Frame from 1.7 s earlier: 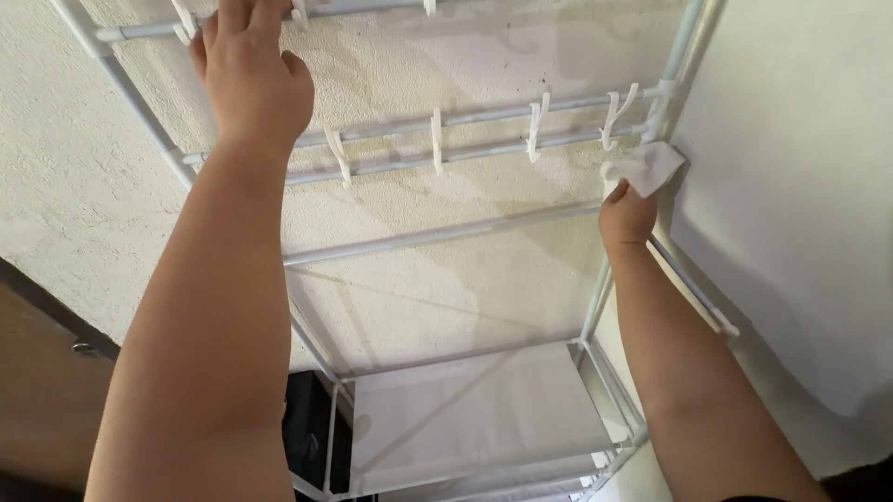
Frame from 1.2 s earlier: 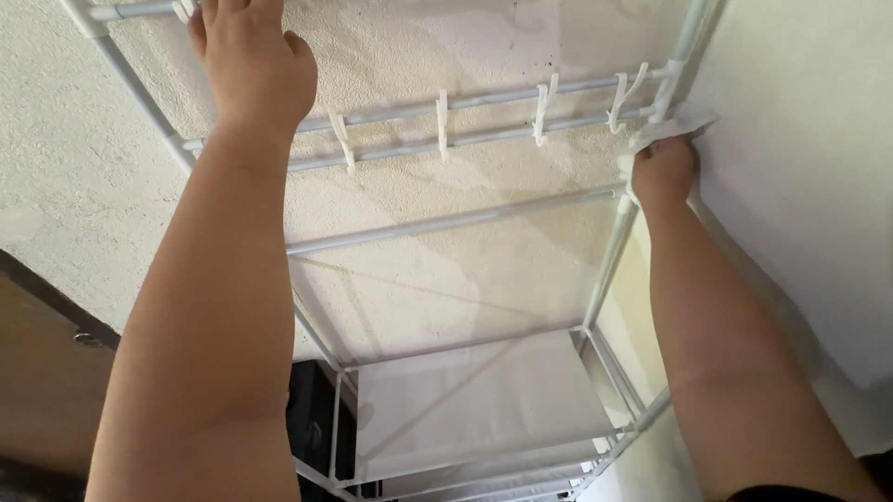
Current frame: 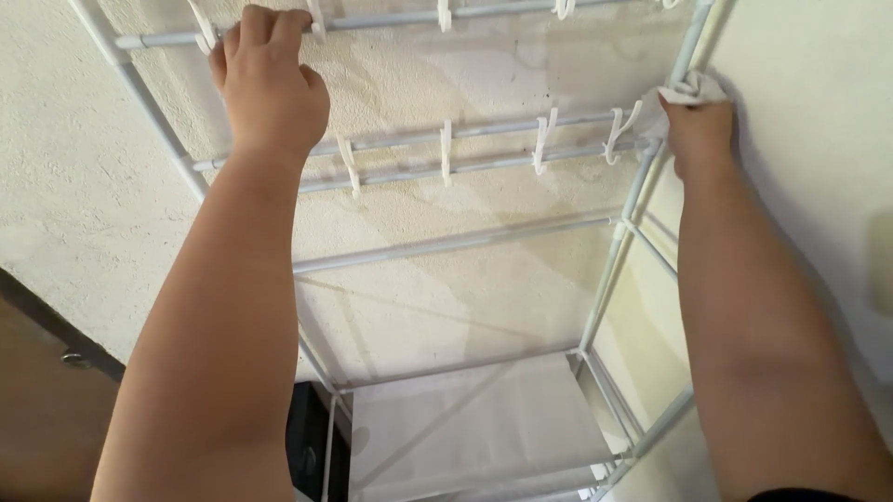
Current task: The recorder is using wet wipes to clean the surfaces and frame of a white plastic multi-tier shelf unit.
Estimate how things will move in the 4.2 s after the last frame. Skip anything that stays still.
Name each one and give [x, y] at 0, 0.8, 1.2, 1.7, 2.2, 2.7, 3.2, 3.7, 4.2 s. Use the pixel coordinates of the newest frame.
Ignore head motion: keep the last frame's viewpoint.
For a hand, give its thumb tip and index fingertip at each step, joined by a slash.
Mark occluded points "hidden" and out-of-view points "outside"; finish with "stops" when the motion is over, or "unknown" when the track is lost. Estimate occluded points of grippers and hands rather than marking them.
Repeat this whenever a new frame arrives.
white wet wipe: [681, 95] [674, 126] [652, 165] [649, 124] [642, 80] [634, 97] [612, 94] [568, 110] [561, 129]
right hand: [668, 87]/[675, 82] [653, 126]/[680, 105] [630, 169]/[645, 146] [635, 137]/[638, 117] [654, 107]/[652, 89] [652, 107]/[648, 99] [589, 136]/[577, 99] [596, 113]/[581, 103] [581, 128]/[567, 117]

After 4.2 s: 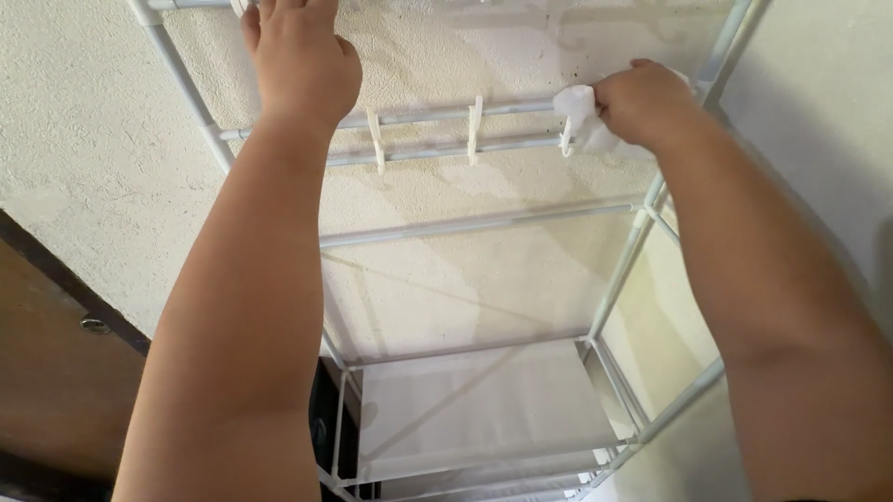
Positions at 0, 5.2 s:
white wet wipe: [589, 114] [620, 193]
right hand: [610, 114]/[595, 103] [623, 206]/[627, 193]

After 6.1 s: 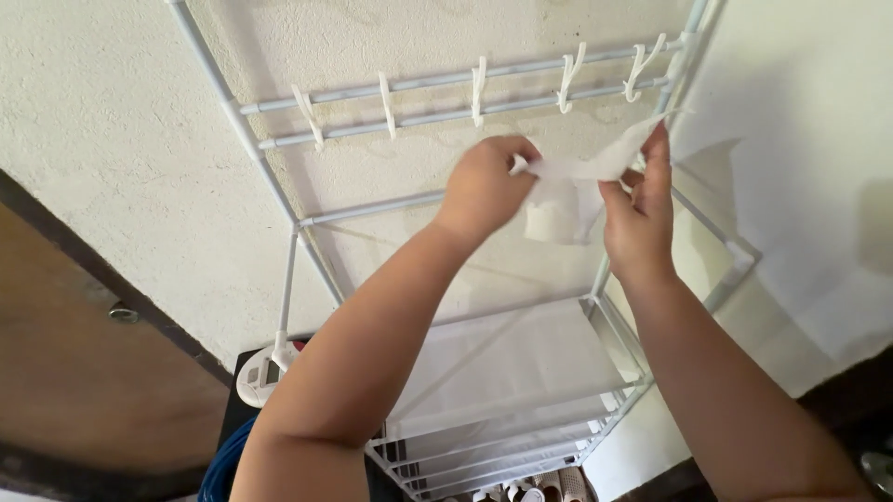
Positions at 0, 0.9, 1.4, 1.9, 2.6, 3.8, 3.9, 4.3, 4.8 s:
white wet wipe: [575, 179] [561, 87] [547, 82] [557, 96] [530, 119] [418, 114] [466, 122] [470, 122] [481, 111]
left hand: [541, 175]/[539, 163] [544, 76]/[550, 58] [523, 90]/[523, 63] [541, 80]/[546, 63] [532, 115]/[542, 94] [403, 100]/[393, 64] [440, 100]/[441, 68] [454, 102]/[459, 65] [462, 99]/[452, 38]
right hand: [604, 177]/[655, 122] [610, 83]/[601, 55] [616, 77]/[603, 63] [612, 78]/[600, 62] [597, 75]/[593, 57] stops

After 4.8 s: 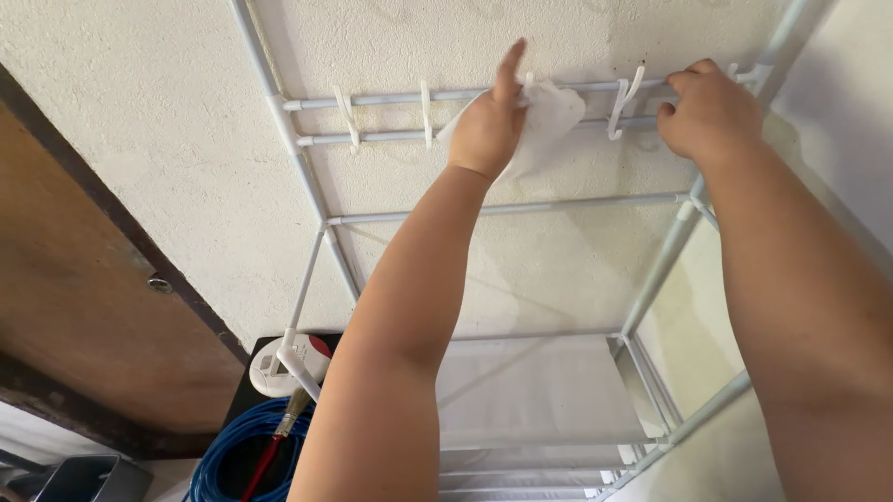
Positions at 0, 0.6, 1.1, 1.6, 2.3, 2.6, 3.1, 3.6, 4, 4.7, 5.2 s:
white wet wipe: [537, 123] [490, 127] [509, 152] [488, 167] [522, 152] [519, 153] [478, 168] [482, 204] [506, 96] [452, 90] [425, 83]
left hand: [520, 107]/[521, 44] [465, 110]/[473, 78] [500, 137]/[508, 122] [475, 143]/[485, 122] [504, 120]/[510, 93] [505, 120]/[518, 88] [454, 147]/[468, 127] [470, 169]/[471, 149] [324, 104]/[314, 74] [320, 111]/[329, 95] [315, 113]/[327, 92]
right hand: [665, 107]/[672, 80] [668, 107]/[674, 80] [669, 106]/[676, 82] [669, 106]/[677, 81] [661, 104]/[671, 84] [655, 105]/[673, 82] [661, 104]/[676, 79] [504, 187]/[516, 132] [518, 83]/[516, 62] [461, 95]/[459, 86] [432, 80]/[436, 72]

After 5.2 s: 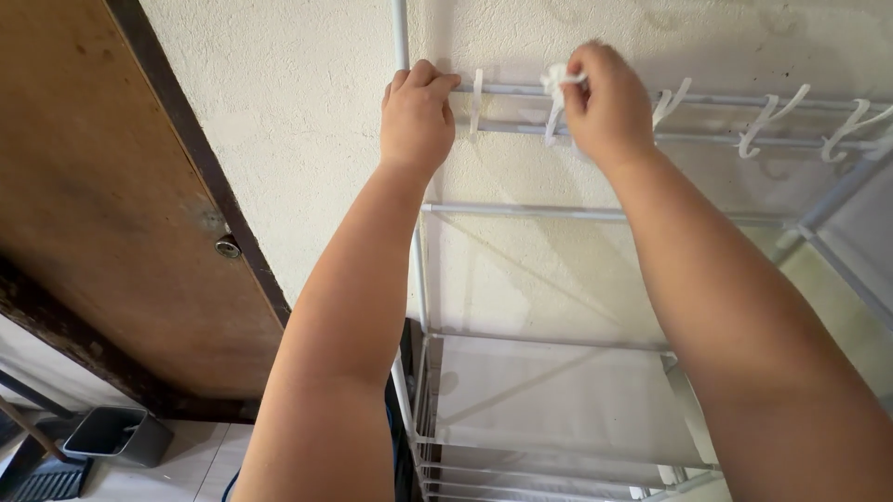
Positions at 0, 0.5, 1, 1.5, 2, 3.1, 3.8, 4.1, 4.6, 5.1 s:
white wet wipe: [560, 84] [563, 126] [564, 123] [506, 78] [499, 97] hidden [465, 181] [445, 110] [437, 102] [418, 98]
left hand: [442, 100]/[458, 82] [438, 103]/[455, 78] [436, 102]/[453, 75] [434, 105]/[451, 77] [432, 109]/[450, 79] [432, 111]/[450, 80] [406, 101]/[417, 58] [415, 129]/[405, 117] [408, 142]/[414, 121] [379, 121]/[404, 123]
right hand: [565, 82]/[575, 74] [564, 139]/[565, 132] [572, 138]/[571, 133] [538, 89]/[534, 82] [521, 87]/[515, 85] [513, 138]/[512, 132] [476, 165]/[486, 159] [458, 77]/[457, 70] [425, 153]/[416, 127] [397, 153]/[397, 102]

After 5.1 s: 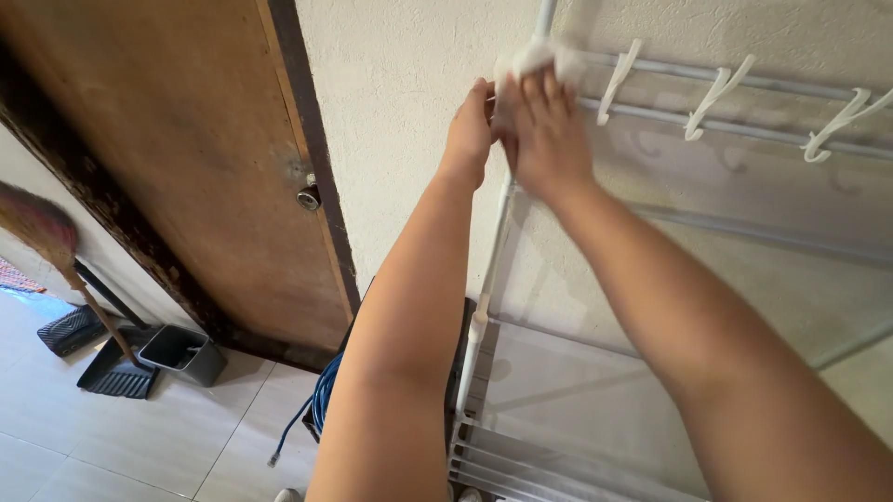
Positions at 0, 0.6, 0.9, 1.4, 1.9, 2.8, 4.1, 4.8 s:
white wet wipe: [537, 67] [525, 203] [509, 221] [513, 212] [490, 306] [475, 291] [476, 314] [541, 184]
left hand: [484, 86]/[507, 91] [472, 203]/[473, 182] [514, 337]/[498, 309] [511, 321]/[507, 338] [461, 332]/[498, 315] [438, 325]/[492, 284] [447, 327]/[487, 296] [455, 324]/[492, 313]
right hand: [500, 124]/[513, 68] [522, 226]/[510, 205] [518, 249]/[497, 234] [509, 241]/[491, 227] [518, 366]/[490, 313] [466, 357]/[477, 298] [465, 392]/[483, 327] [528, 195]/[542, 170]

